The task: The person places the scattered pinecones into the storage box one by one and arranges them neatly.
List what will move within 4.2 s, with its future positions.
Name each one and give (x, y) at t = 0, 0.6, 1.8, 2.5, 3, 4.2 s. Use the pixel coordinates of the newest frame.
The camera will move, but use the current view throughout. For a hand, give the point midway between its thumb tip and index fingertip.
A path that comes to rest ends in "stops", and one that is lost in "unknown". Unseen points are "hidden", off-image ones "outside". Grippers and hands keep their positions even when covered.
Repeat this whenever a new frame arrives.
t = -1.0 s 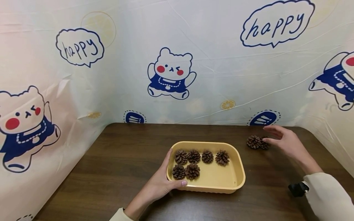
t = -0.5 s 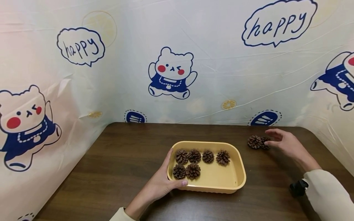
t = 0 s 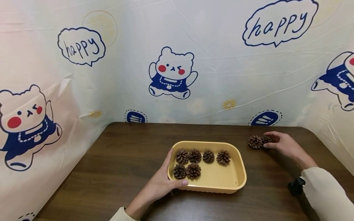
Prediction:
brown pinecone: (266, 142) (267, 143) (270, 143) (269, 145) (271, 145) (273, 148)
right hand: (259, 140) (261, 141) (260, 143) (258, 145) (260, 145) (269, 146)

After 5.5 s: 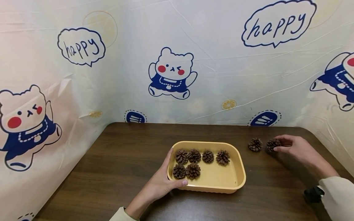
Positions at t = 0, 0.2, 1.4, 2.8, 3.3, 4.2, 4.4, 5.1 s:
brown pinecone: (273, 145) (273, 144) (250, 142) (218, 165) (214, 167) (209, 170) stops
right hand: (269, 144) (268, 142) (245, 142) (213, 166) (208, 168) (202, 169) stops

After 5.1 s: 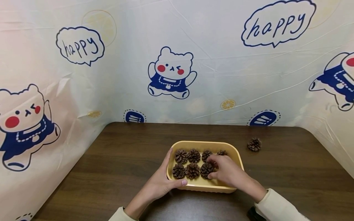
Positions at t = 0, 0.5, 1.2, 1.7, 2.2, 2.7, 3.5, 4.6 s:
right hand: (201, 172) (203, 172) (204, 170) (204, 170) (205, 169) (209, 163) (228, 150) (249, 138)

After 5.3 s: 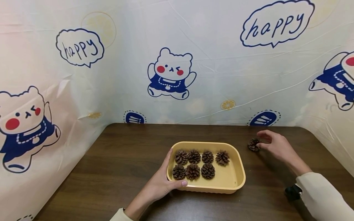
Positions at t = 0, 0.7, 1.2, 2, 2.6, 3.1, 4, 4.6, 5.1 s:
brown pinecone: (254, 145) (254, 145) (254, 144) (254, 145) (255, 145) (255, 144) (247, 146) (237, 155) (231, 161)
right hand: (252, 140) (250, 141) (251, 143) (250, 143) (251, 142) (250, 141) (242, 143) (231, 153) (225, 161)

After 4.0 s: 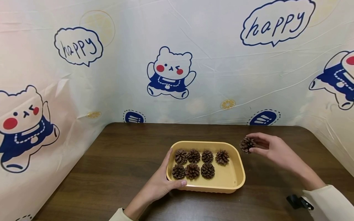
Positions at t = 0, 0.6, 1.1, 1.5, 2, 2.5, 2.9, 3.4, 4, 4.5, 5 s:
brown pinecone: (247, 145) (237, 154) (231, 161) (228, 164) (226, 167) (225, 169) stops
right hand: (242, 143) (231, 152) (224, 161) (222, 164) (219, 166) unknown

